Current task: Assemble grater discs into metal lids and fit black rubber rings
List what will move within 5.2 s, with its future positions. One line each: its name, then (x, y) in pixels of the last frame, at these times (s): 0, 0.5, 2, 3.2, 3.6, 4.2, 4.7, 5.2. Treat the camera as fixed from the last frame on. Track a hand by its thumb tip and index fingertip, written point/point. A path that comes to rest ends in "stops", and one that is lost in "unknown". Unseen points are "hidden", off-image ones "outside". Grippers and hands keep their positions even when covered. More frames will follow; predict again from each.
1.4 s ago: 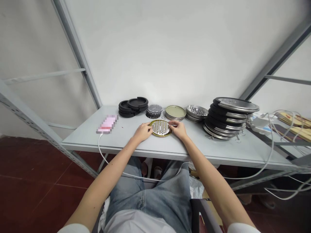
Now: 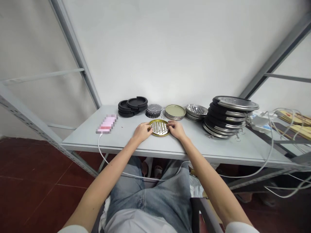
left hand: (152, 128)/(153, 128) (159, 138)/(158, 127) (157, 131)/(155, 125) (161, 131)/(158, 125) (162, 134)/(158, 125) (160, 129)/(157, 126) stops
right hand: (170, 126)/(165, 126) (170, 126)/(165, 127) (171, 126)/(166, 127) (168, 123)/(166, 127) (165, 120)/(162, 124) stops

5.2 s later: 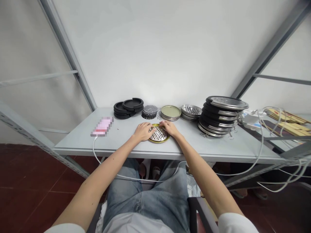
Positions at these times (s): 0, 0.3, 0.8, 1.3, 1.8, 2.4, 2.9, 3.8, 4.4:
left hand: (155, 129)/(154, 128) (155, 129)/(154, 127) (155, 128)/(154, 125) (159, 132)/(158, 124) stops

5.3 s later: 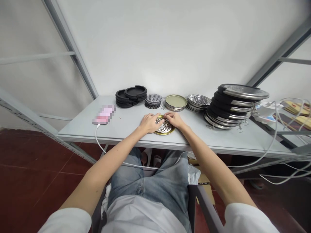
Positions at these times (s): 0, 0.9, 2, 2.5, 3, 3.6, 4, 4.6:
right hand: (165, 116)/(164, 120) (166, 113)/(164, 118) (166, 114)/(163, 119) (166, 115)/(164, 119) (165, 115)/(164, 120) (165, 114)/(164, 119) (169, 111)/(165, 116) (168, 115)/(167, 113)

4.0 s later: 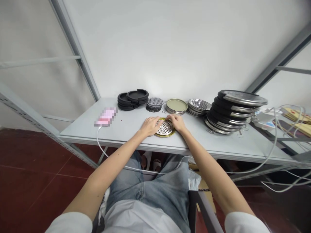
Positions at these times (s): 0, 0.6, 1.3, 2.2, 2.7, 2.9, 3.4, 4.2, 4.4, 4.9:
perforated silver grater disc: (164, 127) (164, 127) (165, 124) (166, 122) (166, 122) (166, 122) (166, 123) (166, 124) stops
gold-rimmed metal lid: (164, 127) (164, 127) (166, 125) (167, 122) (166, 122) (166, 122) (167, 123) (167, 125) stops
left hand: (162, 121)/(162, 120) (166, 129)/(164, 117) (152, 113)/(155, 116) (164, 130)/(160, 113) (163, 131)/(158, 113) (164, 129)/(158, 113) (165, 131)/(160, 113) (166, 133)/(162, 113) (167, 133)/(163, 113) (165, 133)/(163, 116)
right hand: (170, 115)/(166, 120) (169, 118)/(168, 117) (172, 114)/(172, 113) (176, 112)/(175, 112) (175, 113)/(174, 112) (175, 113)/(174, 112) (174, 114)/(174, 113) (172, 115)/(171, 114) (172, 115)/(171, 114) (172, 119)/(169, 116)

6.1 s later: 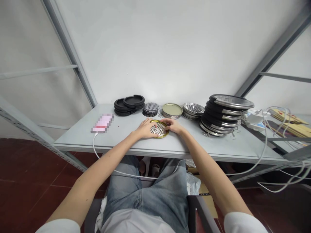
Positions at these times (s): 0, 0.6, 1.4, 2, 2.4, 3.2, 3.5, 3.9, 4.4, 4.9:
right hand: (165, 129)/(160, 122) (165, 129)/(160, 123) (164, 126)/(162, 126) (162, 129)/(162, 129) (163, 129)/(162, 129) (165, 126)/(162, 127) (164, 125)/(163, 127) (164, 125)/(162, 127) stops

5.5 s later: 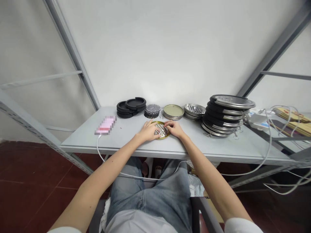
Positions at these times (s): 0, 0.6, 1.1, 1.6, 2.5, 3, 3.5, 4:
left hand: (160, 137)/(160, 133) (160, 137)/(160, 133) (160, 137)/(160, 133) (161, 137)/(160, 133) (160, 137)/(160, 134) (160, 137)/(160, 134) (159, 139)/(159, 134) (162, 145)/(161, 138)

